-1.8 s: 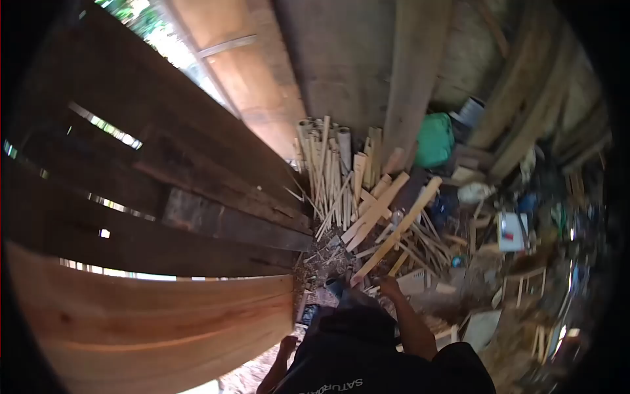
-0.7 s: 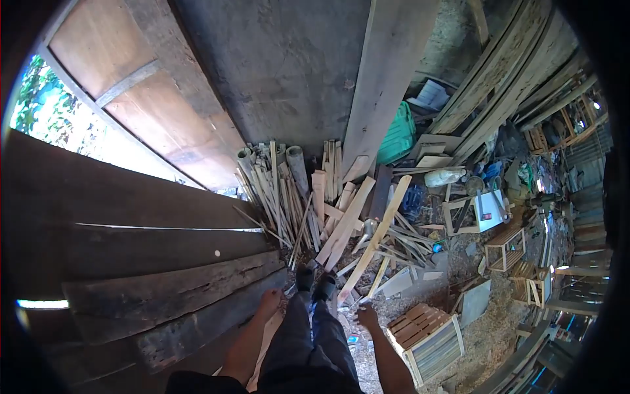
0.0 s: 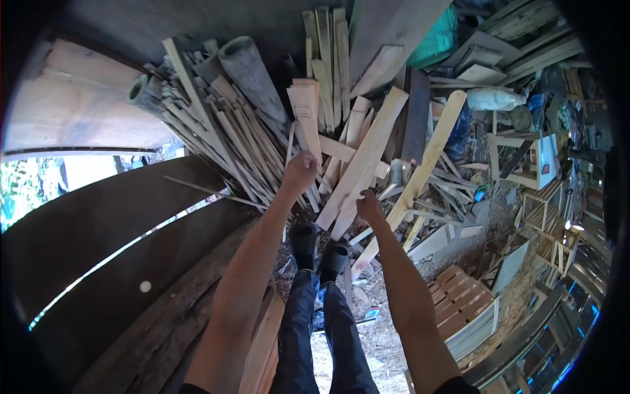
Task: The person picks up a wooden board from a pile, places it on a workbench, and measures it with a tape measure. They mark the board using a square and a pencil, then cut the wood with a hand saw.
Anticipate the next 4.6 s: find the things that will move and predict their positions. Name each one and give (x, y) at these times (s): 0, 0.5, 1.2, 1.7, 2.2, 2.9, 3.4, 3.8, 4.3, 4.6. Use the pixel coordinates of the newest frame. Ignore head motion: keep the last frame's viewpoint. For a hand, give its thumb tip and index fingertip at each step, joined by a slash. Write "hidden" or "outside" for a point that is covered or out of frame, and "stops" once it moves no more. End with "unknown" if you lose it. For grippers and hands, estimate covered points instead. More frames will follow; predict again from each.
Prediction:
long pale wooden plank: (363, 158) (366, 156) (353, 176) (360, 170) stops
short thin wooden board: (307, 123) (307, 123) (307, 123) (308, 134) (311, 137) (374, 145) (371, 171) (355, 177) (355, 186) (354, 191)
short thin wooden board: hidden hidden hidden hidden hidden (371, 140) (370, 167) (362, 173) (355, 180) (354, 189)
left hand: (315, 160)/(312, 158) (350, 190)/(338, 173) (349, 197)/(349, 191) (302, 121)/(294, 109) (302, 124)/(299, 111) (315, 160)/(316, 156) (310, 173)/(312, 165) (296, 175)/(294, 171) (298, 182)/(295, 179) (297, 182)/(294, 184)
right hand: (356, 201)/(358, 195) (357, 187)/(365, 180) (364, 186)/(370, 180) (319, 139)/(319, 122) (313, 129)/(317, 116) (415, 126)/(436, 114) (419, 171)/(430, 162) (408, 183)/(413, 173) (405, 191)/(409, 184) (413, 193)/(409, 191)

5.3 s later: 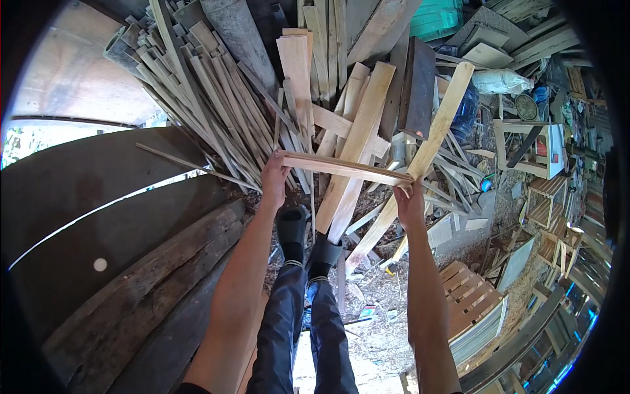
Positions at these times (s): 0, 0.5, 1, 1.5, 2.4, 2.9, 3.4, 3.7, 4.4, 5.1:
short thin wooden board: (345, 169) (341, 194) (368, 272) (401, 385) (482, 392) (547, 332) (564, 315) (580, 273) (593, 218) (557, 209)
left hand: (279, 153)/(282, 149) (276, 167)/(281, 163) (278, 245)/(276, 224) (246, 391)/(249, 360) (458, 379)/(457, 357) (568, 307)/(566, 302) (586, 280)/(584, 277) (592, 240)/(588, 236) (594, 205)/(590, 204) (552, 213)/(547, 213)
right hand: (417, 178)/(409, 174) (401, 203)/(398, 203) (433, 289)/(434, 276) (474, 366)/(472, 348) outside/(502, 388) (537, 346)/(536, 338) (550, 336)/(548, 330) (573, 295)/(571, 292) (595, 223)/(594, 219) (563, 201)/(562, 198)

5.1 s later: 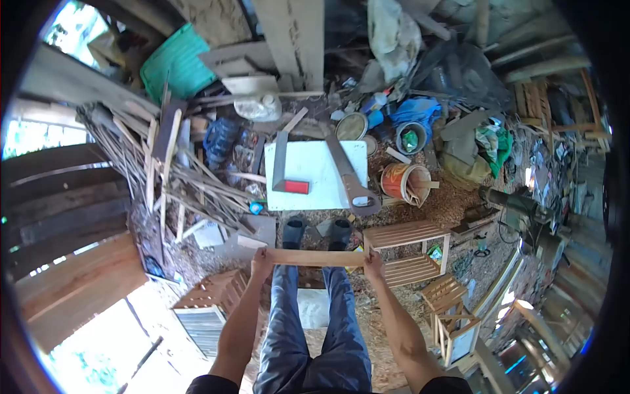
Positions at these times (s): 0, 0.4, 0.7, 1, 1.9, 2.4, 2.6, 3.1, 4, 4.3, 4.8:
short thin wooden board: (316, 258) (311, 236) (313, 223) (316, 214) (315, 202) (306, 207) (300, 203) (299, 193) (307, 175) (296, 185) (299, 186)
hand saw with brown handle: (346, 169) (346, 169) (346, 169) (346, 169) (346, 169) (346, 169) (346, 169) (348, 165) (336, 142) (333, 151) (336, 150)
left hand: (270, 251)/(268, 249) (272, 231)/(270, 227) (277, 220)/(273, 218) (281, 207)/(280, 204) (281, 208)/(277, 203) (256, 219)/(253, 212) (249, 217)/(246, 209) (263, 209)/(244, 202) (310, 195)/(307, 178) (271, 208)/(268, 199) (255, 214)/(250, 207)
right hand: (364, 257)/(370, 252) (347, 233)/(353, 231) (347, 219)/(352, 216) (348, 206)/(354, 203) (352, 209)/(354, 207) (349, 224)/(353, 219) (345, 223)/(350, 218) (341, 217)/(352, 203) (350, 189)/(348, 177) (326, 205)/(323, 196) (271, 214)/(268, 212)

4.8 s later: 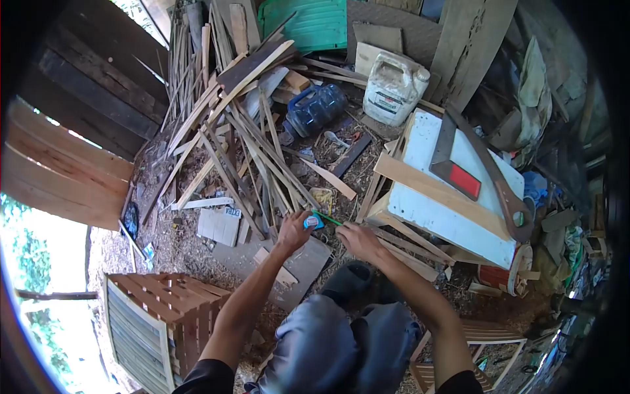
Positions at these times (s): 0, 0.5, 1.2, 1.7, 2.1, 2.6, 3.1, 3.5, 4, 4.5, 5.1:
short thin wooden board: (443, 195) (443, 195) (443, 195) (443, 195) (443, 195) (443, 195) (443, 195) (437, 190) (430, 190) (423, 188) (423, 194)
blue and pink tape measure: (313, 222) (317, 224) (398, 91) (440, 151) (436, 164) (451, 182) (449, 189) (453, 193) (489, 223) (500, 222) (498, 223)
green pencil: (330, 219) (320, 212) (438, 110) (460, 148) (455, 148) (464, 163) (461, 168) (465, 173) (502, 206) (515, 206) (512, 207)
left hand: (311, 227)/(311, 213) (320, 227)/(320, 209) (391, 62)/(391, 53) (445, 156)/(448, 131) (407, 144)/(408, 139) (379, 154)/(375, 152) (382, 161)/(377, 160) (384, 157)/(383, 157) (350, 147)/(350, 146) (339, 142)/(341, 143) (343, 144)/(344, 142)
right hand: (342, 236)/(339, 231) (330, 225)/(333, 215) (456, 100)/(422, 116) (466, 152)/(445, 150) (442, 155)/(440, 170) (451, 181)/(459, 188) (449, 188)/(459, 199) (454, 196)/(465, 205) (492, 224)/(494, 233) (504, 223)/(505, 229) (501, 228)/(502, 234)

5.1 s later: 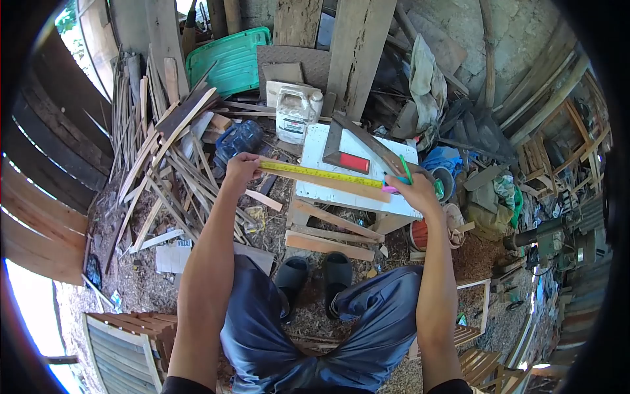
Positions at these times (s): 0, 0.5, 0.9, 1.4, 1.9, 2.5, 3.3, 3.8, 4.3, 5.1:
blue and pink tape measure: (394, 184) (379, 187) (379, 186) (378, 186) (378, 187) (380, 185) (378, 183) (378, 183) (379, 183) (384, 188)
green pencil: (407, 170) (388, 171) (387, 171) (386, 171) (387, 172) (388, 172) (387, 169) (388, 168) (391, 167) (395, 172)
left hand: (258, 159)/(259, 158) (261, 160)/(261, 161) (261, 161)/(261, 161) (265, 158)/(263, 160) (267, 160)/(269, 158) (266, 160)/(269, 157) (322, 157)/(322, 146) (357, 187)/(359, 176) (357, 185)/(359, 178) (359, 192)/(360, 185)
right hand: (387, 181)/(397, 188) (371, 179)/(380, 184) (372, 180)/(382, 187) (371, 181)/(379, 186) (372, 183)/(379, 187) (375, 181)/(382, 184) (372, 179)/(385, 177) (370, 180)/(379, 181) (374, 179)/(385, 179) (379, 183)/(388, 188)

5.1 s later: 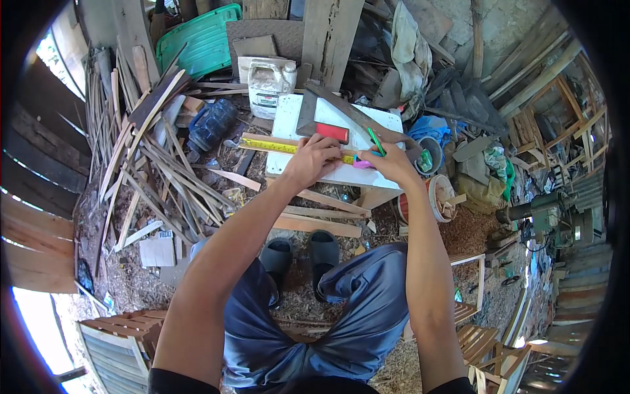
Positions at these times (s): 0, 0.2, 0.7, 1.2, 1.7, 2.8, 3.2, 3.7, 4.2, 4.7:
green pencil: (377, 142) (382, 142) (425, 156) (378, 175) (371, 174) stops
right hand: (360, 154)/(370, 159) (364, 151)/(374, 157) (421, 144)/(404, 157) (363, 168)/(364, 164) (357, 166)/(360, 166) stops

